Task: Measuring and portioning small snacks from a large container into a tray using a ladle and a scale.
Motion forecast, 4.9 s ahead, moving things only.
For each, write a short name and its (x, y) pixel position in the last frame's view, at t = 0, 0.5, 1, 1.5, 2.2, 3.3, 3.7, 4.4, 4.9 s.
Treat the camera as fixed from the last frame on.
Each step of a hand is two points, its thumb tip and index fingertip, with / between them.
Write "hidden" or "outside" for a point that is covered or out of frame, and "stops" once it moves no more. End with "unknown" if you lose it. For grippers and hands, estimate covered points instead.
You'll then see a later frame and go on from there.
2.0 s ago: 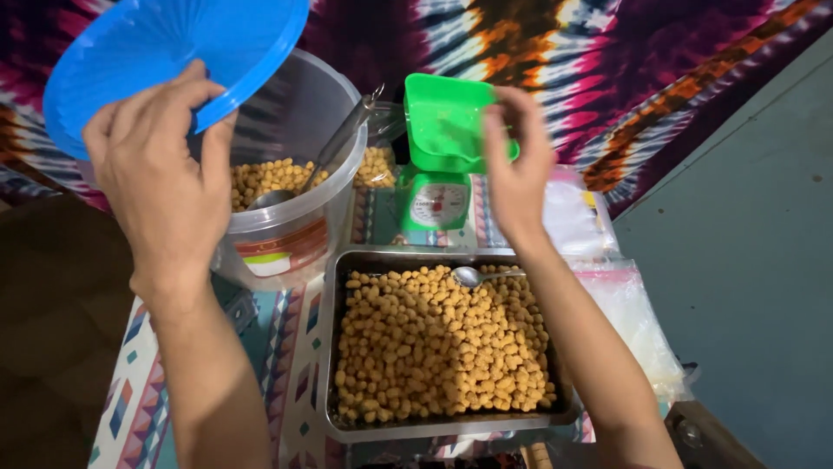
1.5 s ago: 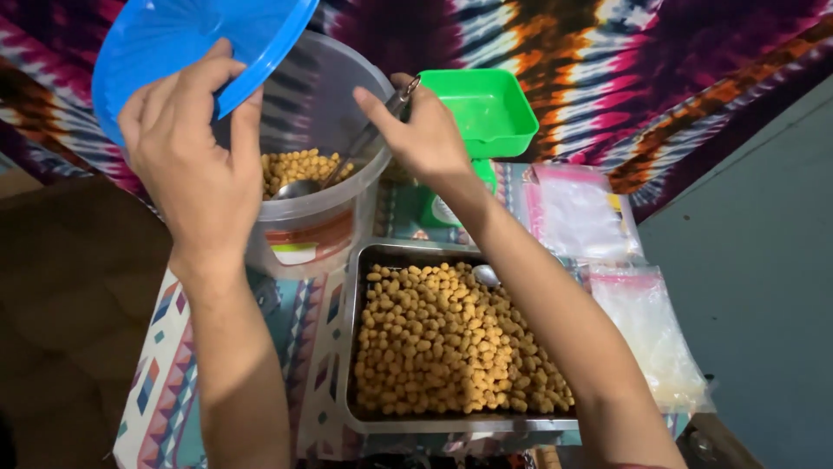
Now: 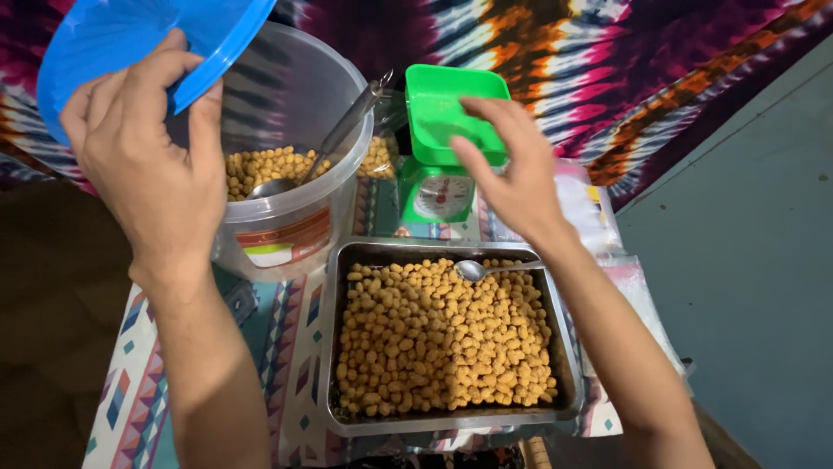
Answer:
round blue plastic lid: (154, 39) (102, 43) (90, 40) (121, 34) (118, 44) (107, 48) (123, 52) (131, 64) (179, 55)
long metal ladle: (331, 141) (289, 132) (236, 165) (266, 129) (278, 133) (339, 117) (381, 100) (475, 36) (595, 65)
left hand: (209, 77)/(203, 70) (152, 68)/(146, 58) (136, 65)/(128, 52) (175, 68)/(171, 59) (175, 70)/(170, 62) (166, 66)/(161, 64) (187, 73)/(181, 60) (222, 81)/(212, 69) (247, 101)/(243, 89)
right hand: (452, 139)/(461, 96) (283, 103)/(288, 99) (227, 180)/(211, 158) (259, 93)/(281, 102) (253, 88)/(291, 144) (403, 55)/(371, 83) (463, 45)/(427, 67) outside/(548, 1) (705, 26)/(655, 40)

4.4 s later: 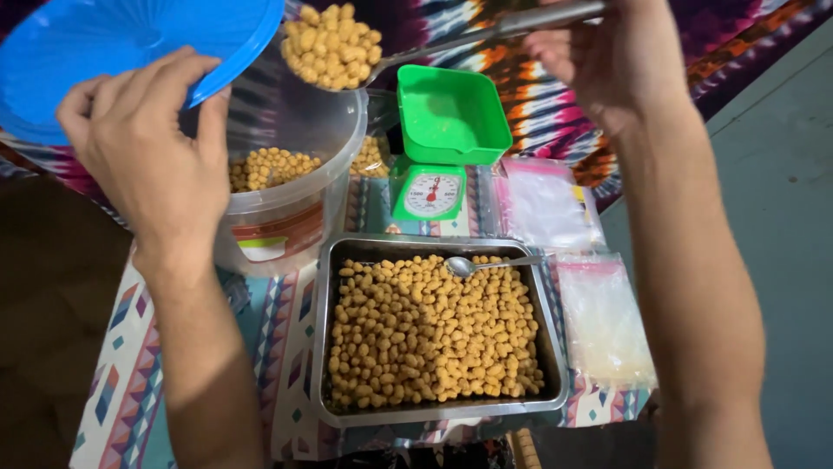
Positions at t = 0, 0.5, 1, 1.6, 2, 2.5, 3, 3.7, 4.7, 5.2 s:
round blue plastic lid: (137, 55) (182, 48) (171, 36) (144, 39) (144, 38) (152, 38) (157, 33) (147, 34) (148, 39) (160, 36)
long metal ladle: (469, 36) (582, 66) (597, 80) (341, 119) (263, 139) (282, 129) (286, 148) (290, 121) (411, 65) (579, 48)
left hand: (225, 74)/(216, 62) (248, 94)/(244, 83) (228, 69)/(221, 63) (211, 66)/(203, 43) (213, 68)/(212, 52) (217, 72)/(218, 53) (226, 73)/(225, 54) (214, 72)/(210, 49) (221, 72)/(217, 46) (226, 75)/(221, 47)
right hand: outside/(537, 5) (681, 32)/(636, 44) (644, 104)/(619, 100) (374, 128)/(356, 107) (253, 150)/(245, 145) (276, 129)/(266, 122) (281, 118)/(280, 147) (294, 74)/(284, 106) (517, 1)/(493, 22) (689, 0)/(652, 17)

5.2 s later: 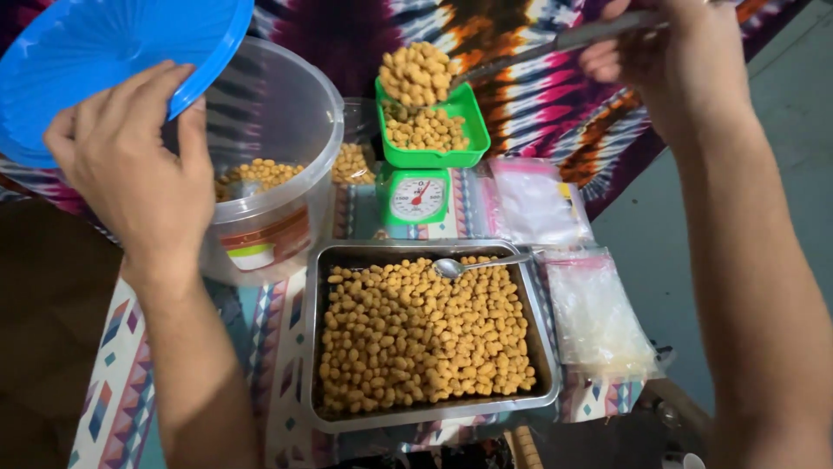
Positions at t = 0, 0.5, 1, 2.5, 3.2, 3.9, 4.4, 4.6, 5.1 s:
round blue plastic lid: (126, 59) (127, 58) (101, 57) (115, 60) (105, 59) (118, 60) (124, 54) (123, 56) (101, 66)
long metal ladle: (540, 50) (542, 84) (306, 122) (277, 128) (359, 91) (495, 33) (573, 74) (573, 62) (307, 102)
left hand: (194, 93)/(189, 66) (193, 91)/(189, 66) (172, 90)/(167, 61) (187, 94)/(185, 72) (175, 89)/(169, 67) (192, 87)/(187, 74) (193, 86)/(188, 74) (193, 86)/(188, 72) (165, 86)/(159, 70)
right hand: outside/(606, 16) (579, 108)/(566, 110) (341, 120)/(321, 118) (290, 88)/(270, 112) (423, 27)/(399, 53) outside/(569, 2) (618, 51)/(596, 70) (621, 64)/(604, 70) (348, 98)/(327, 84)

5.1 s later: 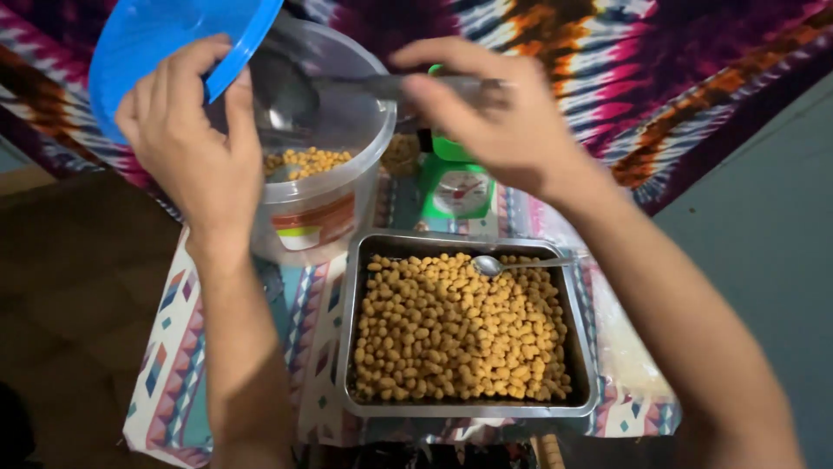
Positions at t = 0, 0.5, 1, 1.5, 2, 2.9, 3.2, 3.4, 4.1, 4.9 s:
round blue plastic lid: (182, 46) (173, 49) (184, 48) (180, 46) (193, 42) (209, 39) (224, 48) (243, 54) (183, 46) (179, 50)
long metal ladle: (371, 89) (295, 135) (333, 127) (384, 88) (441, 77) (587, 47) (382, 118) (378, 124) (283, 140) (347, 107)
left hand: (238, 68)/(233, 52) (229, 66)/(223, 49) (247, 69)/(241, 51) (237, 67)/(233, 50) (256, 64)/(251, 51) (260, 67)/(256, 54) (283, 93)/(283, 81) (298, 112)/(299, 103) (228, 68)/(221, 55) (229, 64)/(222, 52)
right hand: (413, 85)/(392, 71) (278, 140)/(269, 138) (316, 92)/(322, 125) (452, 21)/(427, 47) unknown

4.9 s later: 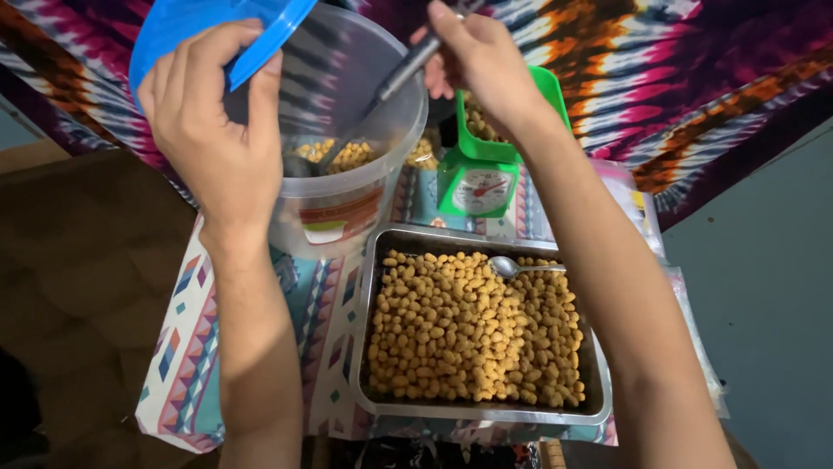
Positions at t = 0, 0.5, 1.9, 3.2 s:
round blue plastic lid: (219, 33) (224, 29) (246, 23) (314, 89)
long metal ladle: (377, 99) (440, 82) (573, 50) hidden
left hand: (269, 50)/(261, 36) (274, 53)/(267, 19) (295, 60)/(292, 35) (391, 190)/(350, 156)
right hand: (432, 5)/(413, 47) outside/(525, 39) (741, 34)/(672, 40) (592, 400)/(600, 378)

